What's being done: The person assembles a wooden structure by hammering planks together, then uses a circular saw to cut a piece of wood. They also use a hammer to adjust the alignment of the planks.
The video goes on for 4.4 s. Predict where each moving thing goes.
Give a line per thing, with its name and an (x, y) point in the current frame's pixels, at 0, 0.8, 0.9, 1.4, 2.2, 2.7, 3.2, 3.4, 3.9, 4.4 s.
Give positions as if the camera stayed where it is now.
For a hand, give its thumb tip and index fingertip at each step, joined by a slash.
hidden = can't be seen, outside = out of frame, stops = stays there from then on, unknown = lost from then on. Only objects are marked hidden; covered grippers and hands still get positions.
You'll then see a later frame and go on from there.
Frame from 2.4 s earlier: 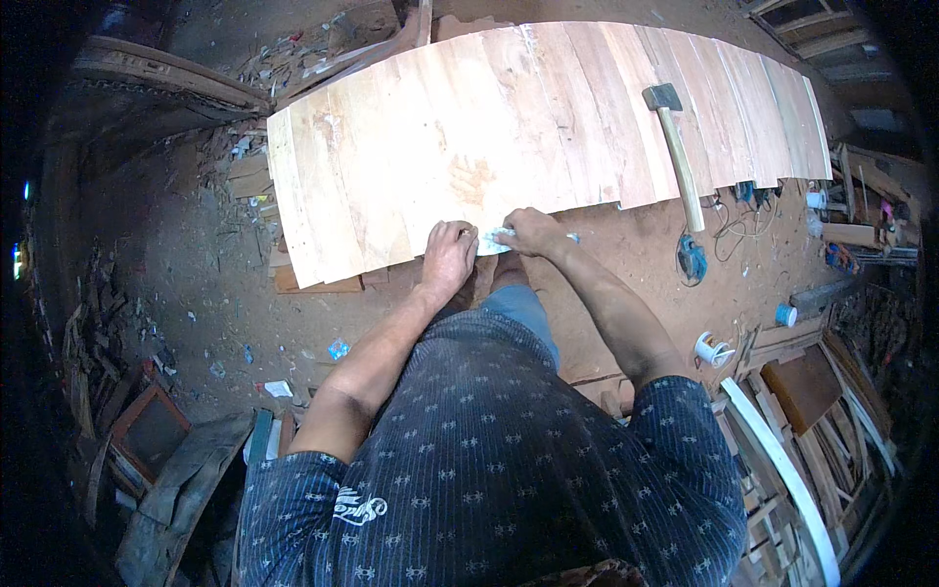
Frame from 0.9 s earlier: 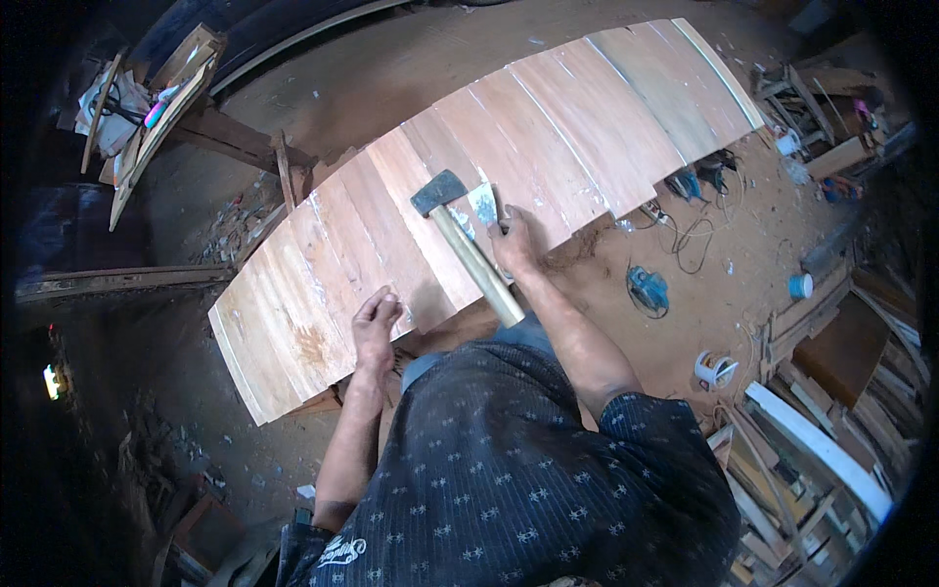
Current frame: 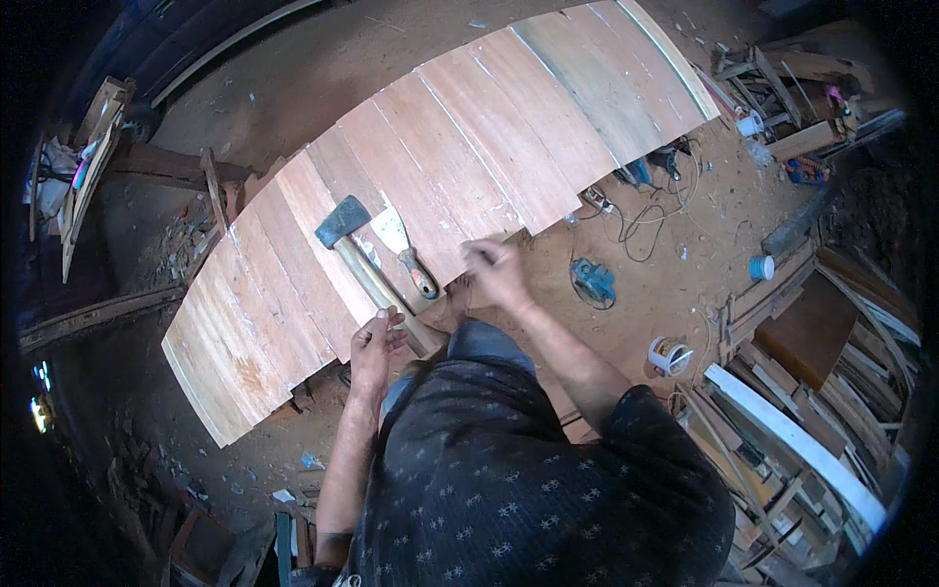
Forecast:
metal putty knife: (402, 249) (402, 249) (402, 249) (402, 249) (402, 249) (394, 251) (320, 279) (321, 295) stops
left hand: (382, 312)/(397, 311) (423, 286)/(429, 284) (442, 280)/(448, 280) (449, 244)/(451, 243) (460, 288)/(464, 288) (418, 269)/(395, 274) (363, 270)/(344, 266) (498, 225)/(508, 244) (607, 195)/(624, 195) (700, 213)/(707, 216)
right hand: (466, 256)/(464, 249) (573, 103)/(573, 98) (572, 100)/(570, 96) (578, 109)/(569, 101) (578, 109)/(567, 102) (580, 152)/(575, 152) (568, 221)/(563, 243) (562, 228)/(549, 241) (635, 208)/(611, 212) (717, 220)/(698, 220)

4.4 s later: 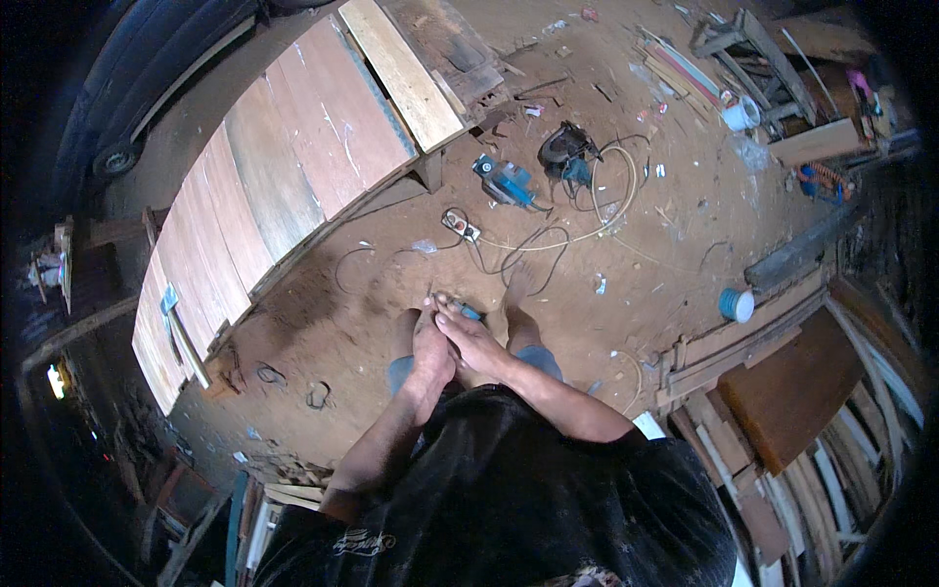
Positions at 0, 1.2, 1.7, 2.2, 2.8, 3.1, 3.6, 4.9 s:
white power strip: (459, 225) (468, 220) (472, 214) (460, 217) (466, 213) (464, 230) (484, 243) (484, 243)
blue and grey Makita electric planer: (505, 182) (505, 182) (505, 182) (505, 182) (505, 182) (505, 182) (511, 193) (572, 244)
orange plug with black cord: hidden (469, 218) (473, 209) (458, 210) (483, 227) (482, 238) (506, 231) (506, 231)
left hand: (425, 302)/(448, 305) (487, 242)/(485, 243) (469, 213)/(475, 206) (452, 218)/(459, 209) (454, 223)/(462, 212) (443, 244)/(452, 233) (475, 236)/(470, 231) (531, 179)/(540, 186)
right hand: (441, 320)/(434, 308) (478, 228)/(485, 226) (487, 227)/(488, 222) (501, 237)/(511, 227) (487, 234)/(494, 232) (499, 251)/(510, 236) (504, 183)/(507, 183) (607, 250)/(598, 246)

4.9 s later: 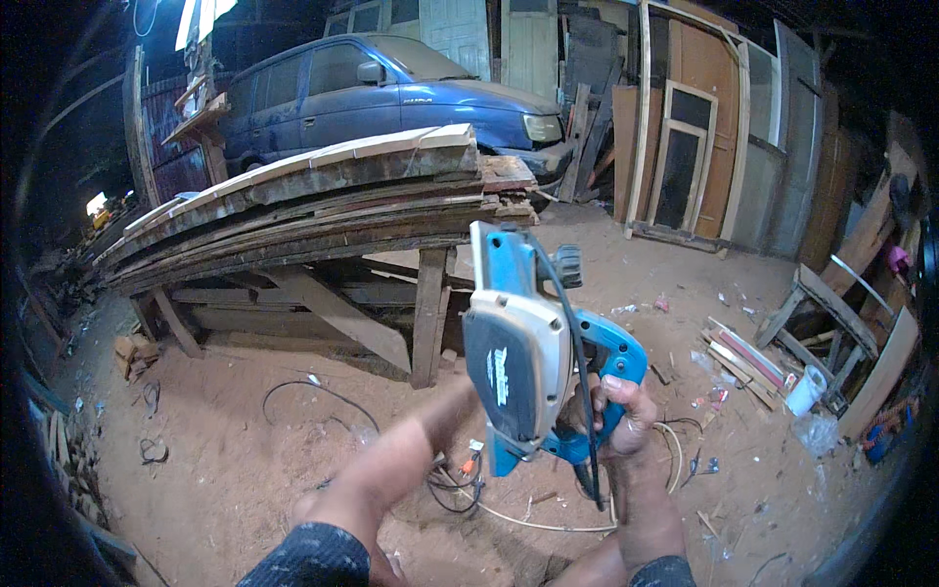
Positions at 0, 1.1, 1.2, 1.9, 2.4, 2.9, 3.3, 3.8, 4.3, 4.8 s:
blue and grey Makita electric planer: (540, 352) (548, 351) (559, 341) (526, 402) (509, 464) stops
left hand: (517, 303)/(528, 330) (545, 343)/(552, 378) (546, 405)/(549, 434) (461, 348)/(437, 371) (492, 426)/(499, 434) (523, 433)/(526, 440) (521, 521)/(514, 510) (509, 526)/(506, 511) (519, 529)/(514, 512) (499, 494)/(484, 486)
right hand: (611, 378)/(595, 383) (625, 377)/(607, 398) (614, 370)/(603, 384) (545, 402)/(547, 402) (501, 448)/(499, 446) (528, 482)/(526, 477) (555, 508)/(556, 504) (531, 517)/(526, 513) (536, 507)/(523, 511) (489, 472)/(500, 459)

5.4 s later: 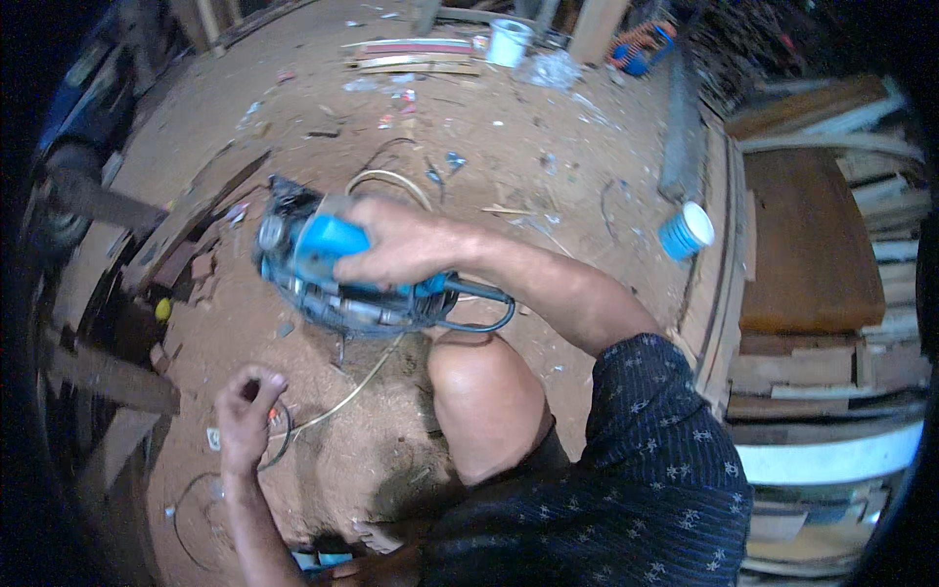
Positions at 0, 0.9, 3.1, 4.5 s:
blue and grey Makita electric planer: (345, 271) hidden (577, 306) (577, 306)
teal electric planer: (320, 561) (318, 570) (468, 250) (482, 267)
left hand: (277, 388)/(276, 391) (321, 569)/(324, 573) unknown
right hand: (337, 273)/(331, 250) (507, 167)/(513, 164) (473, 224)/(477, 224) (109, 464)/(116, 469)

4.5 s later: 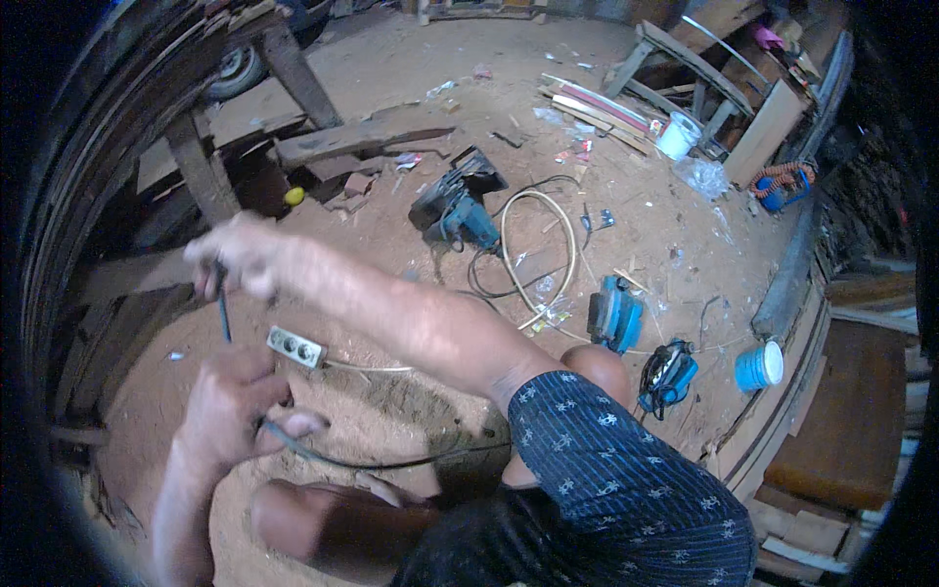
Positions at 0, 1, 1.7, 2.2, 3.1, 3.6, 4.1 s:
white power strip: (296, 348) (308, 332) (248, 259) (286, 241) (265, 346) stops
circular saw: (458, 203) (458, 203) (458, 203) (458, 203) (471, 194) (422, 210) (334, 320)
orange plug with black cord: hidden (321, 314) (317, 240) (302, 245) (268, 341) stops
left hand: (310, 430)/(270, 415) (298, 325)/(294, 328) (231, 234)/(250, 224) (279, 218)/(289, 213) (219, 328)/(200, 320) (293, 305)/(296, 307) (285, 297)/(286, 334)
right hand: (189, 257)/(191, 267) (307, 325)/(308, 328) (313, 257)/(318, 267) (309, 252)/(318, 255) (457, 203)/(465, 207) (418, 241)/(419, 252) (357, 370)/(357, 358)

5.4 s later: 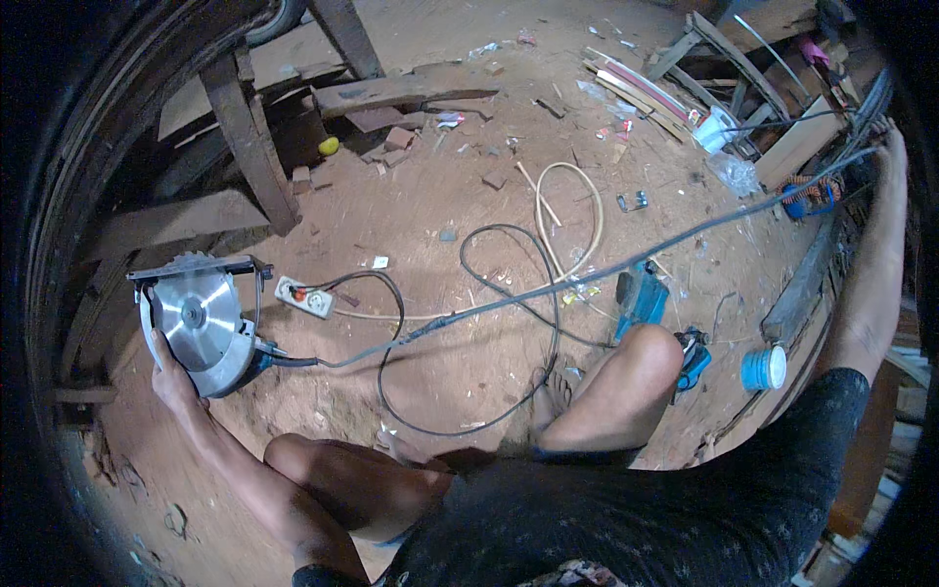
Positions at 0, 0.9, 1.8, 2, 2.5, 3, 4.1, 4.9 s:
white power strip: (304, 296) (304, 296) (304, 296) (304, 296) (309, 285) (353, 191) (415, 170) (348, 190)
circular saw: (201, 323) (238, 406) (225, 405) stops
orange plug with black cord: (299, 293) (299, 293) (299, 293) (299, 293) (307, 281) (373, 182) (430, 168) (358, 184)
black plug with dark cord: (866, 120) hidden (532, 37) (538, 7) (469, 231) (460, 229) (436, 211) (367, 206)
left hand: (158, 331)/(174, 338) (225, 433)/(231, 431) (242, 419)/(258, 428) (294, 353)/(298, 346) (317, 283)/(311, 281) (383, 193)/(373, 195) (395, 139)/(437, 161) (207, 311)/(211, 298)

